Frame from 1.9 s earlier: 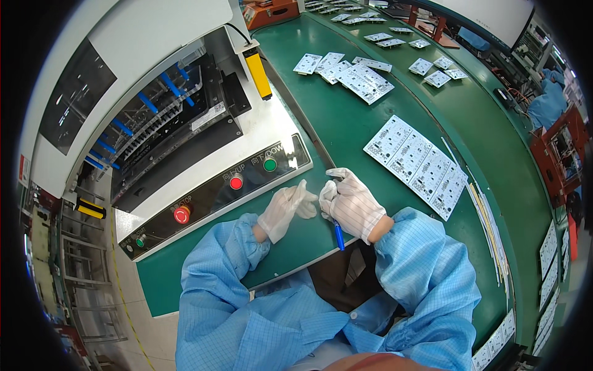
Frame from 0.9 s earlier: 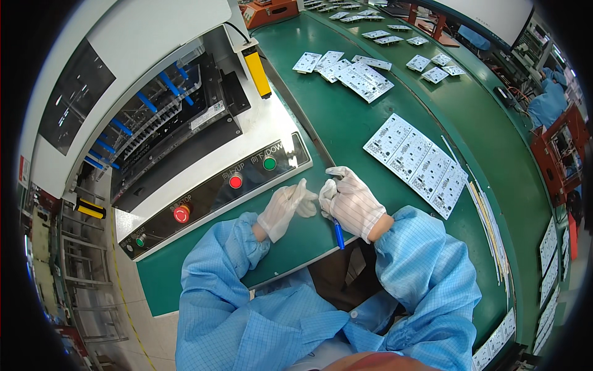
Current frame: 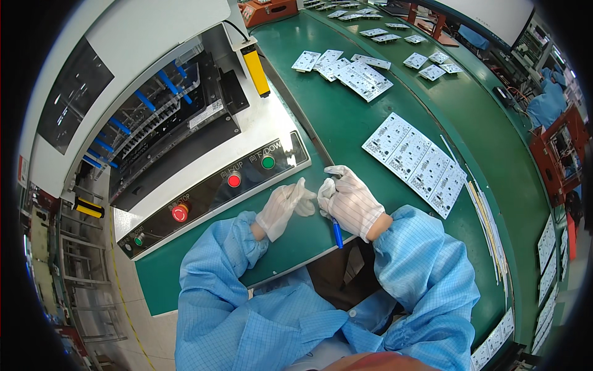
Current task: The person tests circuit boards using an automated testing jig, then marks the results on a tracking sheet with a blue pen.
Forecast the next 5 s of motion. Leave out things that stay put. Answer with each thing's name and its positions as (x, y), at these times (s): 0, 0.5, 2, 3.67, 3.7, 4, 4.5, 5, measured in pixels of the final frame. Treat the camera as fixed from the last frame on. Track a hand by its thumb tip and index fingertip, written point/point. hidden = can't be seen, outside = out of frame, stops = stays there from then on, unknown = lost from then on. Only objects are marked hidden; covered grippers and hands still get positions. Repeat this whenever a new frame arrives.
blue pen: (337, 233) (337, 232) (342, 231) (446, 202) (447, 203) (372, 179) (188, 110) (172, 126)
four-board circuit panel: hidden hidden hidden (153, 104) (148, 105) (155, 211) (224, 256) (224, 258)
four-board circuit panel: (415, 163) (415, 163) (415, 163) (413, 143) (412, 141) (277, 101) (147, 119) (155, 119)
left hand: (299, 211)/(307, 181) (299, 206)/(310, 180) (306, 187)/(315, 198) (128, 126)/(133, 107) (123, 128)/(127, 109) (133, 233)/(125, 215) (221, 276)/(218, 260) (142, 235)/(138, 225)
right hand: (331, 188)/(332, 195) (331, 190)/(333, 197) (329, 194)/(333, 194) (437, 176)/(440, 159) (446, 170)/(442, 157) (342, 131)/(340, 117) (165, 113)/(174, 103) (152, 121)/(161, 116)

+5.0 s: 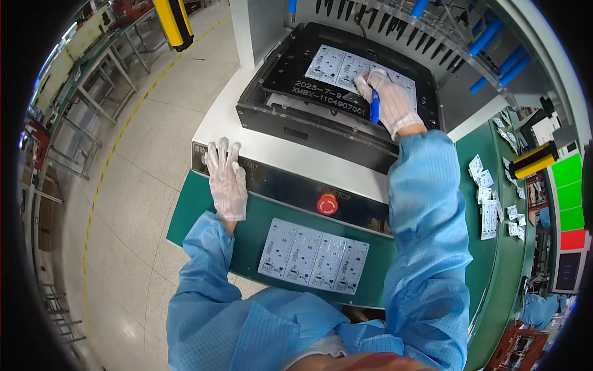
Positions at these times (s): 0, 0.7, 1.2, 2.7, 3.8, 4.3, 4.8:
blue pen: (374, 107) (407, 268) (388, 275) outside outside outside outside
four-board circuit panel: (313, 256) (313, 256) (313, 256) outside (427, 365) (431, 357) (414, 362)
four-board circuit panel: (359, 76) (333, 70) hidden hidden hidden hidden hidden
left hand: (237, 162)/(235, 143) (223, 176)/(226, 162) (220, 176)/(230, 158) (466, 340)/(466, 348) (458, 337)/(457, 344) (475, 326)/(467, 336) (455, 338)/(466, 333)
right hand: (363, 81)/(369, 82) (436, 240)/(421, 233) (394, 245)/(392, 237) outside outside outside outside

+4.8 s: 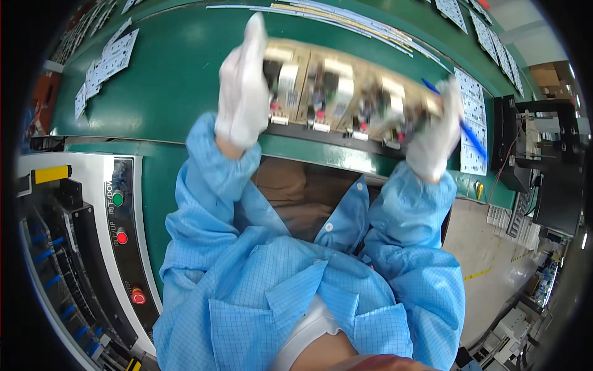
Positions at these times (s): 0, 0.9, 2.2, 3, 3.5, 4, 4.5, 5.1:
blue pen: (458, 121) (444, 143) (398, 118) outside outside outside outside (524, 168)
four-board circuit panel: (350, 96) (414, 35) (332, 90) hidden hidden hidden hidden hidden
four-board circuit panel: hidden hidden hidden outside outside outside outside (514, 68)
pair of small circuit boards: hidden hidden (291, 78) outside outside outside outside outside
pair of small circuit boards: hidden hidden (371, 102) outside outside stops
thin circuit panel edge strips: hidden hidden (317, 127) (317, 127) (317, 127) (317, 127) (317, 127) (416, 154)
left hand: (269, 53)/(267, 25) (279, 54)/(278, 32) (315, 62)/(318, 51) outside outside outside outside (421, 162)/(419, 137)
right hand: (432, 94)/(439, 73) (449, 85)/(449, 75) (387, 78)/(399, 67) outside outside outside outside (520, 127)/(521, 124)

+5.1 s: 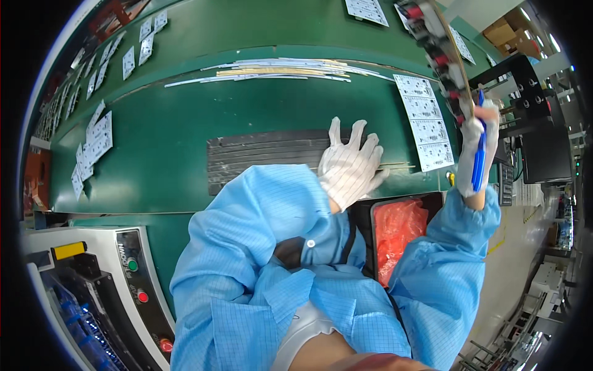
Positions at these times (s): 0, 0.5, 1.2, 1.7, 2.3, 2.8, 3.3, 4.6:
blue pen: (479, 148) (465, 194) (208, 147) (217, 134) (219, 137) (119, 208) (95, 308) (171, 262)
four-board circuit panel: hidden hidden hidden (105, 347) (95, 328) (136, 363) (204, 329) (210, 322)
four-board circuit panel: (440, 56) (456, 80) (148, 159) (155, 151) (154, 151) (79, 234) (102, 330) (101, 325)
thin circuit panel edge strips: (375, 170) (274, 90) hidden hidden hidden hidden hidden hidden
left hand: (382, 175)/(375, 153) (288, 87)/(284, 71) (178, 305)/(164, 293) (168, 320)/(163, 330) (109, 342)/(96, 335) outside (220, 331)/(207, 332) outside
right hand: (463, 112)/(465, 107) (462, 156)/(463, 137) (191, 147)/(170, 131) (190, 132)/(175, 111) (189, 129)/(177, 112) (106, 223)/(94, 213) (98, 323)/(89, 313) (148, 256)/(146, 245)

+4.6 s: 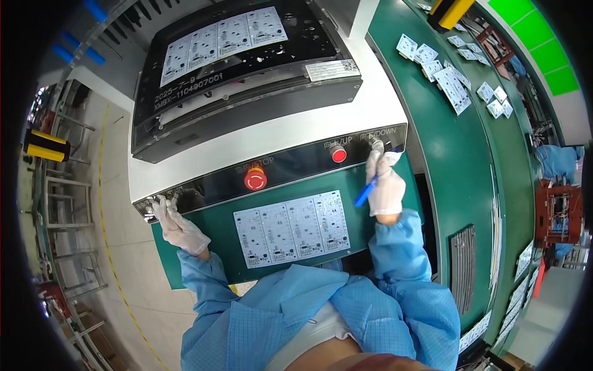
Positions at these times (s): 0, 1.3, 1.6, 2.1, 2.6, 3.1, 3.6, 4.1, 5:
blue pen: (370, 186) (471, 329) (459, 357) (462, 324) (469, 325) (481, 337) (487, 327) (495, 305) (485, 328)
four-board circuit panel: (292, 229) (487, 271) (512, 262) (493, 274) (488, 272) (483, 271) (469, 268) (458, 260) (498, 270)
left hand: (168, 207)/(159, 197) (493, 248)/(508, 244) (510, 229)/(520, 233) (514, 235)/(516, 244) (510, 230)/(512, 242) (506, 229)/(508, 239) (509, 221)/(500, 239) (492, 225)/(490, 221) (510, 253)/(529, 220)
right hand: (374, 157)/(381, 153) (484, 326)/(489, 311) (473, 354)/(474, 346) (478, 300)/(475, 307) (484, 311)/(487, 313) (496, 321)/(490, 324) (502, 316)/(498, 299) (480, 300)/(492, 292) (500, 301)/(506, 299)

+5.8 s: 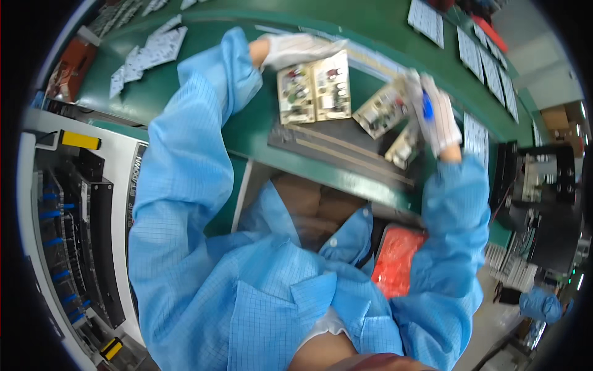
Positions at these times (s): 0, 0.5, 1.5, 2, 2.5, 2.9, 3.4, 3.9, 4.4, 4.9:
blue pen: (426, 104) (469, 111) outside (436, 32) outside outside (398, 47) (393, 36) (526, 134) (525, 171)
four-board circuit panel: (426, 20) (426, 20) (426, 20) (414, 20) outside outside outside outside (503, 43) (523, 73)
pair of small circuit boards: (315, 89) outside outside outside outside outside outside stops
pair of small circuit boards: (393, 122) (422, 95) outside stops
thin circuit panel edge strips: (347, 154) (347, 154) (347, 154) (347, 154) (347, 154) (347, 154) (347, 154) (347, 154) (416, 175) (391, 101)
left hand: (326, 63)/(333, 51) (268, 4)/outside outside outside outside outside outside (377, 174)/(385, 143) (423, 181)/(413, 176) (403, 111)/(396, 112)
right hand: (415, 98)/(417, 82) (456, 59)/(444, 75) outside (432, 22)/(439, 28) outside outside (388, 36)/(392, 23) (383, 26)/(394, 26) (508, 95)/(501, 95) (517, 118)/(508, 110)

